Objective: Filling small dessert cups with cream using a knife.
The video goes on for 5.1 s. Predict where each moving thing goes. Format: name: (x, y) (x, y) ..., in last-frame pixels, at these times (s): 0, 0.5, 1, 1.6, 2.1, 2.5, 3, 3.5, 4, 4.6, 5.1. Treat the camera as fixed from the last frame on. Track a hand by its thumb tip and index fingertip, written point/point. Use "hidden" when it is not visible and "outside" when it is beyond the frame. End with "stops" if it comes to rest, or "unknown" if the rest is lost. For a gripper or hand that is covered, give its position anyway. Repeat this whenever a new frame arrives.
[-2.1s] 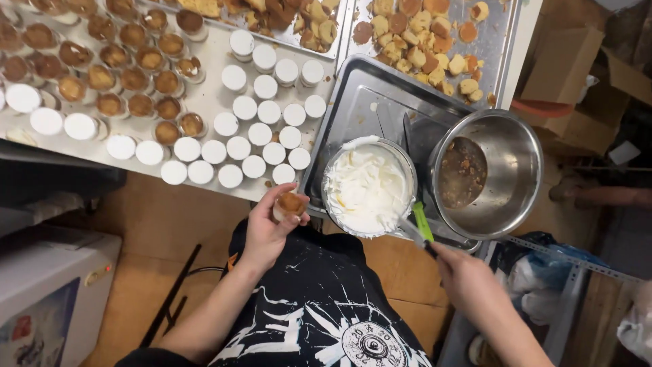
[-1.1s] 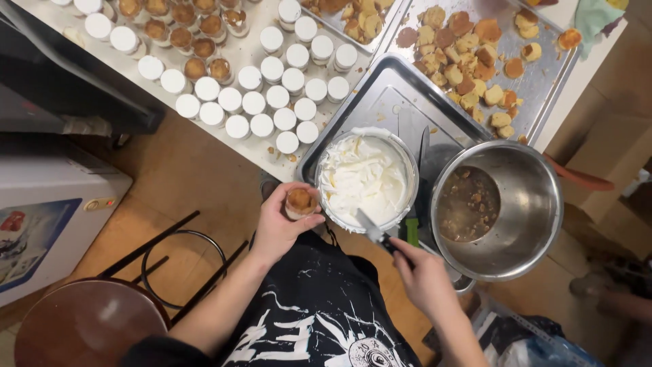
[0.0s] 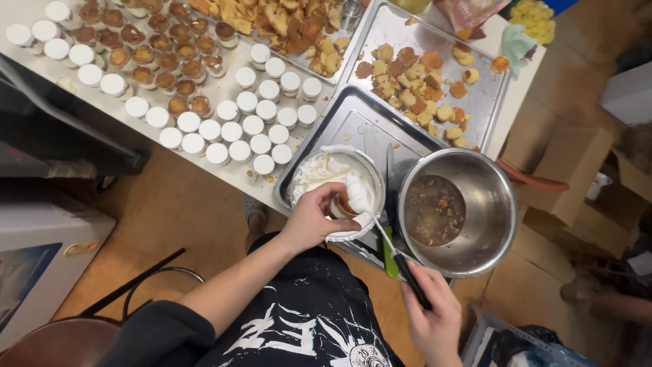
black-handled knife: (392, 250) (400, 250) (423, 272) (431, 282) (427, 259) (345, 229) (388, 230) (405, 255) (404, 272) (408, 273) (417, 280)
small dessert cup: (343, 205) (344, 200) (357, 215) (360, 229) (340, 208) (276, 186) (294, 193) (353, 217) (354, 213) (349, 216) (355, 223)
left hand: (356, 227)/(352, 191) (356, 228)/(354, 185) (361, 247)/(369, 201) (358, 259)/(376, 215) (346, 238)/(347, 197) (295, 204)/(281, 173) (309, 210)/(303, 175) (351, 244)/(370, 209) (360, 244)/(368, 196) (365, 243)/(359, 195) (368, 253)/(365, 206)
right hand: (405, 283)/(412, 262) (422, 301)/(425, 285) (456, 324)/(457, 307) (475, 329)/(472, 313) (470, 312)/(467, 292) (364, 247)/(361, 228) (410, 273)/(406, 250) (427, 300)/(433, 289) (434, 323)/(438, 308) (442, 327)/(445, 315) (449, 331)/(452, 321)

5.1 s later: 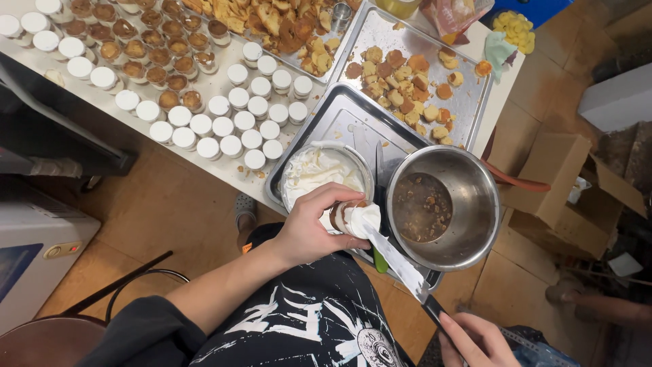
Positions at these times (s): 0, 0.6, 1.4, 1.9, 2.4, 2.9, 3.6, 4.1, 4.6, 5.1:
black-handled knife: (412, 279) (401, 280) (350, 218) (345, 241) (344, 238) (331, 242) (392, 251) (405, 270) (412, 268) (414, 271)
small dessert cup: (352, 217) (351, 217) (276, 196) (278, 191) (278, 188) (266, 194) (344, 212) (353, 221) (348, 225) (347, 223)
left hand: (365, 248)/(363, 200) (371, 233)/(351, 197) (297, 206)/(276, 183) (292, 207)/(288, 184) (295, 204)/(284, 180) (284, 208)/(272, 186) (357, 231)/(355, 194) (357, 239)/(368, 204) (345, 248)/(371, 210) (346, 246)/(367, 209)
right hand: (443, 329)/(446, 319) (427, 333)/(431, 316) (365, 241)/(365, 223) (367, 263)/(359, 247) (366, 266)/(363, 247) (348, 264)/(343, 248) (409, 297)/(415, 281) (440, 314)/(437, 298) (452, 311)/(443, 297) (457, 321)/(448, 302)

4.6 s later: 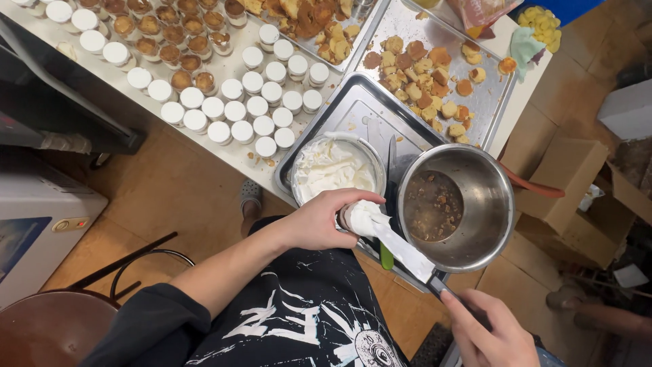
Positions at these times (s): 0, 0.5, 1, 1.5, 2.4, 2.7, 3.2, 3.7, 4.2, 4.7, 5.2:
black-handled knife: (420, 266) (422, 270) (421, 244) (398, 254) (380, 266) (412, 269) (373, 248) (399, 238) (391, 234) (378, 225) (402, 269)
small dessert cup: (358, 217) (357, 215) (367, 209) (369, 212) (311, 185) (343, 204) (341, 215) (351, 202) (367, 207) (319, 187) (342, 199)
left hand: (353, 240)/(382, 204) (354, 238)/(378, 203) (378, 230)/(377, 182) (376, 229)/(377, 173) (320, 206)/(306, 178) (332, 205)/(340, 191) (325, 191)/(346, 206) (335, 200)/(348, 192) (367, 228)/(357, 194) (316, 203)/(312, 179) (324, 195)/(340, 184)
right hand: (458, 314)/(450, 298) (462, 324)/(454, 304) (433, 301)/(444, 274) (408, 302)/(417, 277) (393, 309)/(393, 293) (420, 320)/(425, 298) (389, 296)/(393, 274) (411, 291)/(408, 265) (409, 284)/(401, 259) (386, 259)/(389, 243) (406, 316)/(412, 297)

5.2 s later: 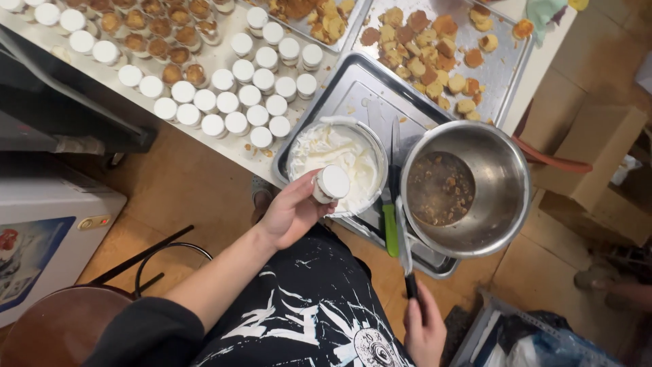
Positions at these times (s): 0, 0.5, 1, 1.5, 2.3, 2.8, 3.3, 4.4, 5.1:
black-handled knife: (405, 255) (377, 228) (361, 218) (382, 216) (387, 213) (369, 217) (368, 218) (389, 179) (401, 179)
small dessert cup: (331, 185) (334, 198) (328, 184) (333, 190) (334, 192) (331, 202) (332, 201) (214, 88) (227, 51)
left hand: (311, 181)/(329, 170) (315, 177)/(332, 183) (323, 202)/(319, 174) (334, 211)/(317, 182) (325, 205)/(327, 175) (309, 198)/(331, 182) (312, 200)/(332, 182) (226, 102)/(196, 69) (231, 58)/(225, 25)
right hand: (410, 302)/(417, 283) (403, 275)/(399, 248) (381, 264)/(375, 239) (395, 269)/(390, 244) (409, 263)/(405, 237) (397, 268)/(397, 242) (393, 270)/(393, 244) (404, 231)/(402, 207) (398, 227)/(404, 207)

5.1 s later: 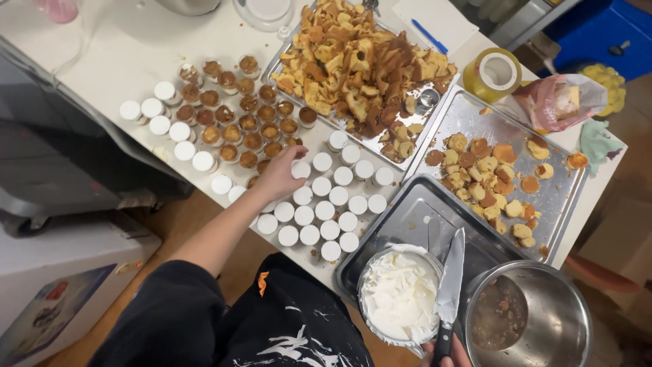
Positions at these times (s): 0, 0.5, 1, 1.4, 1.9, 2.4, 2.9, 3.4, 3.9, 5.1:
black-handled knife: (447, 301) (434, 353) (448, 339) outside outside (395, 351) (430, 352) outside outside outside
small dessert cup: (308, 117) (300, 112) (320, 170) (312, 303) (342, 315) (339, 307) (355, 310) (412, 323) (419, 353) (439, 348)
left hand: (304, 177)/(304, 148) (302, 122)/(296, 100) (316, 177)/(313, 158) (319, 308)/(316, 284) (353, 329)/(349, 300) (350, 319)/(346, 286) (366, 328)/(362, 294) (418, 352)/(421, 310) outside/(435, 343) outside/(447, 335)
right hand: (446, 358)/(449, 330) outside outside/(466, 357) outside outside outside/(413, 351) outside outside outside outside

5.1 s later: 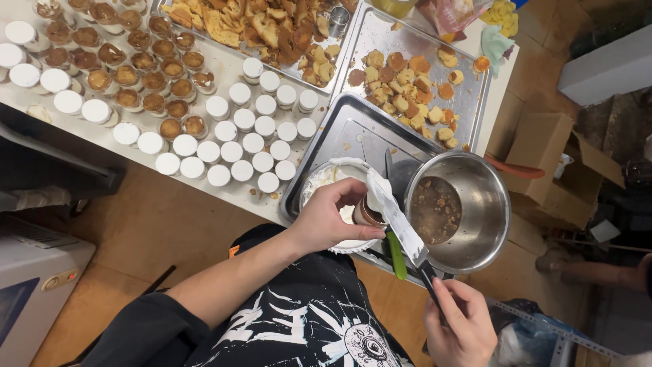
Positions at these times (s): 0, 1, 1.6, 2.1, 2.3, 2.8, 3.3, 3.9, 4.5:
black-handled knife: (411, 243) (415, 283) (433, 287) (443, 305) (435, 303) (439, 294) (434, 289) (442, 275) (397, 263)
small dessert cup: (371, 211) (361, 229) (356, 234) (355, 243) (356, 242) (359, 242) (358, 242) (350, 224) (345, 211)
left hand: (378, 236)/(377, 199) (352, 256)/(376, 216) (347, 259)/(370, 218) (343, 268)/(370, 229) (345, 268)/(372, 231) (350, 269)/(372, 227) (351, 269)/(369, 226) (355, 251)/(356, 207) (361, 226)/(345, 192)
right hand: (433, 297)/(437, 281) (454, 328)/(459, 306) (479, 333)/(476, 317) (488, 347)/(485, 331) (486, 355)/(478, 331) (490, 342)/(483, 321) (478, 338)/(474, 314) (480, 329)/(483, 310) (423, 319)/(427, 300)

